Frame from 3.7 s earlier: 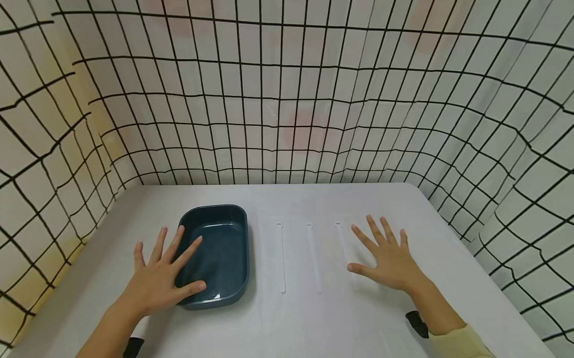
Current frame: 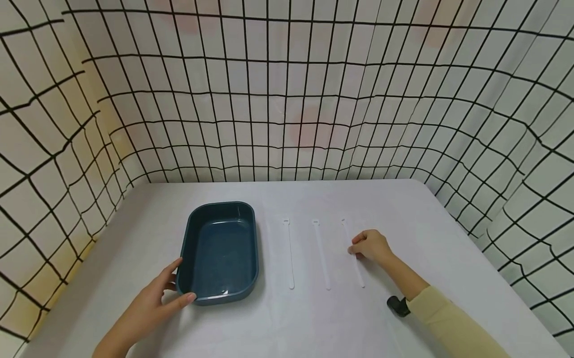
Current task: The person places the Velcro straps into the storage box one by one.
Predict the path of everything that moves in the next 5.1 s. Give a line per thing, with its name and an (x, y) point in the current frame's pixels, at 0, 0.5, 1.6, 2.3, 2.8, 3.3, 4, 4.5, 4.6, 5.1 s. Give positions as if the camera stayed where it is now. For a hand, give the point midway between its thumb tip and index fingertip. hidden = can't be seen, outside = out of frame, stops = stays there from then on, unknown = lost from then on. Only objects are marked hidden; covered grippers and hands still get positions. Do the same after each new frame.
white Velcro strap: (353, 252) (351, 250) (321, 243) (303, 246) (292, 247) (278, 248) (257, 246) (247, 243) (244, 243) (234, 240)
right hand: (355, 248) (353, 240) (324, 237) (306, 240) (294, 242) (280, 242) (261, 241) (250, 236) (248, 236) (237, 232)

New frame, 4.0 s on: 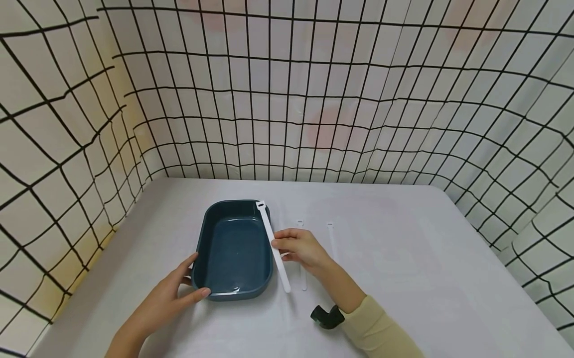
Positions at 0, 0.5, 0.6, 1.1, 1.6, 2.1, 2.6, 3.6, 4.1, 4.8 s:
white Velcro strap: (274, 246) (263, 243) (261, 242) (250, 238) (237, 240) (228, 245) (224, 249) (219, 250) (213, 255) (213, 256)
right hand: (277, 241) (266, 235) (264, 235) (253, 231) (240, 233) (231, 238) (227, 242) (223, 246) (217, 251) (219, 255)

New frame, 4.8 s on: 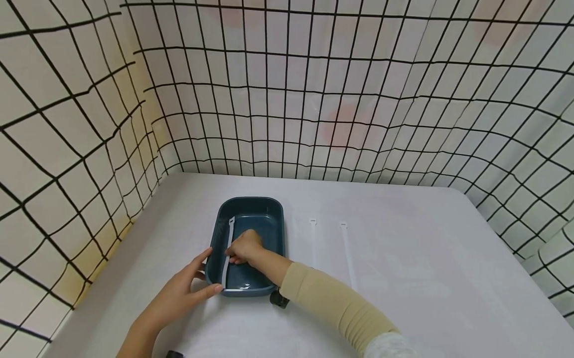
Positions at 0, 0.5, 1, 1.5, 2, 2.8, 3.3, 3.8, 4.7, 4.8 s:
right hand: (232, 251) (235, 251) (240, 232) (273, 224) (299, 230) (338, 241) (351, 244) (353, 245) (351, 250) (351, 251)

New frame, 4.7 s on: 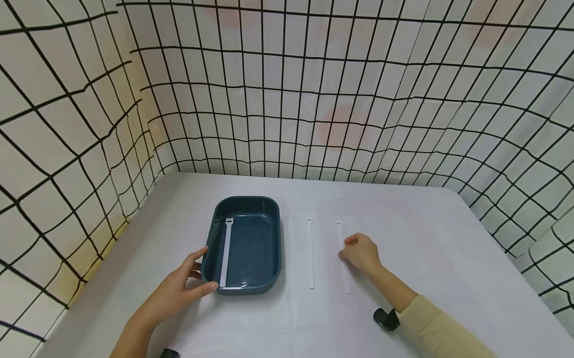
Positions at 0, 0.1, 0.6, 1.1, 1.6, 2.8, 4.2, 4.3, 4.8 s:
white Velcro strap: (344, 257) (344, 257) (343, 257) (342, 258) (339, 252) (314, 246) (270, 246) (268, 246) (255, 245)
right hand: (346, 249) (347, 249) (346, 251) (345, 250) (342, 243) (315, 237) (273, 237) (271, 238) (259, 236)

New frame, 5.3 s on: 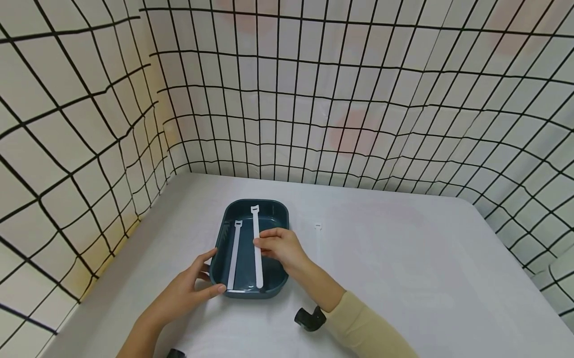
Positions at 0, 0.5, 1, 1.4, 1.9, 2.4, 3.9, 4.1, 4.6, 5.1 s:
white Velcro strap: (257, 246) (249, 246) (246, 247) (247, 250) (248, 253) stops
right hand: (260, 238) (253, 237) (252, 239) (251, 243) (253, 248) (251, 252) (266, 227) (281, 228) (309, 236) (325, 239)

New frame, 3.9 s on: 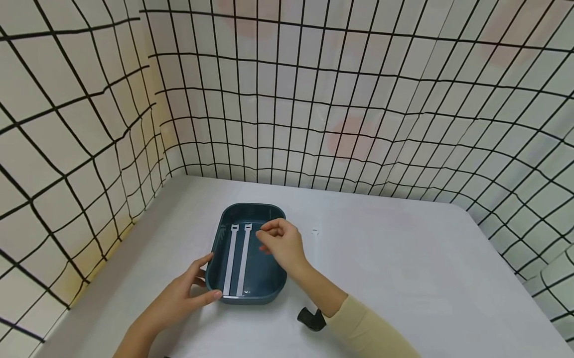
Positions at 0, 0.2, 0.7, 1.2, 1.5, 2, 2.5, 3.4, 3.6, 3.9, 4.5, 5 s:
right hand: (264, 231) (279, 233) (307, 240) (322, 244) (323, 245) (321, 248) (321, 249) (320, 253) (320, 253) (320, 253) (321, 251) (320, 243)

